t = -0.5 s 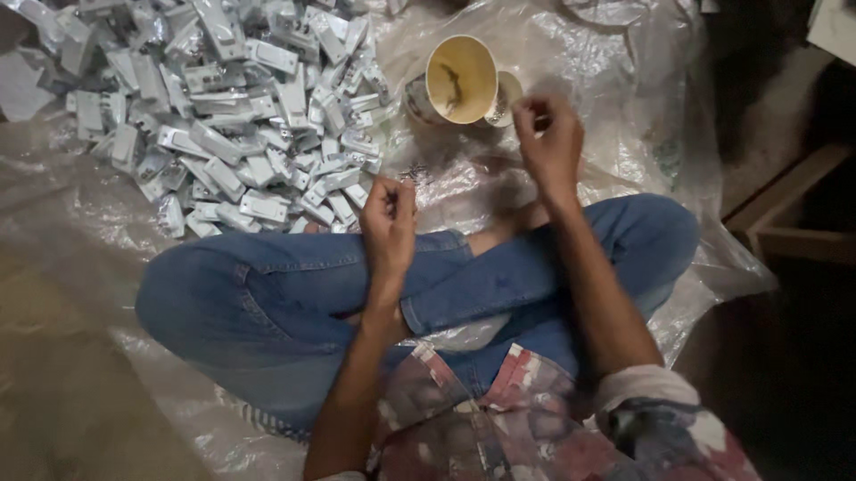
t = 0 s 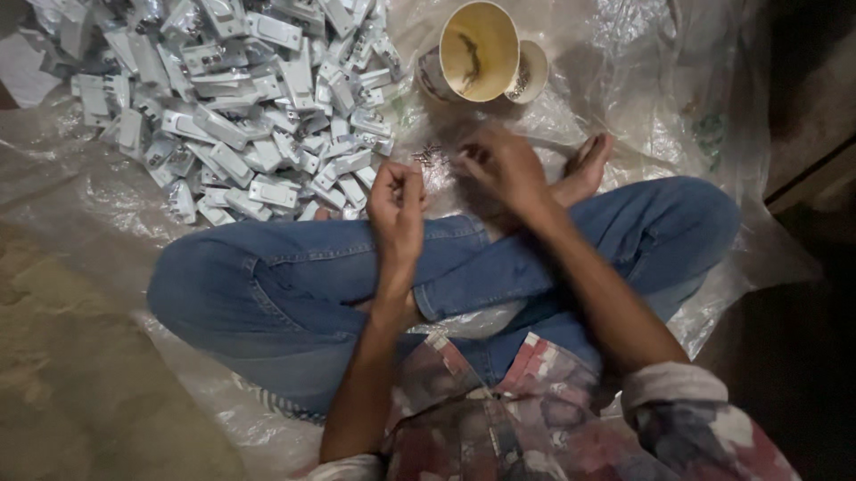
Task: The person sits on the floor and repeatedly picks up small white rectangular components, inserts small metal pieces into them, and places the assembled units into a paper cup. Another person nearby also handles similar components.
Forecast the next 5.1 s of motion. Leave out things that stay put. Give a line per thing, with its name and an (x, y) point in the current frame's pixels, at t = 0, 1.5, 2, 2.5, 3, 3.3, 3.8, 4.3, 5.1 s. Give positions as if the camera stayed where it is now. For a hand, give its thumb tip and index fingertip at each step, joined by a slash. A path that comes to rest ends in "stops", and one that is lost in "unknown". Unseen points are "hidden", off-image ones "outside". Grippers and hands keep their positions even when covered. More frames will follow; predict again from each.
left hand: (417, 169)/(415, 186) (481, 192)/(482, 176) (481, 187)/(488, 186) (478, 179)/(480, 200) (477, 181)/(476, 209) (477, 185)/(474, 197) (476, 183)/(477, 201) (483, 184)/(484, 199) (482, 188)/(480, 205)
right hand: (467, 158)/(472, 142) (496, 182)/(492, 179) (499, 195)/(499, 185) (494, 200)/(501, 187) (493, 201)/(499, 187) (493, 200)/(500, 186) (492, 199)/(498, 184) (489, 204)/(500, 189) (488, 206)/(497, 188)

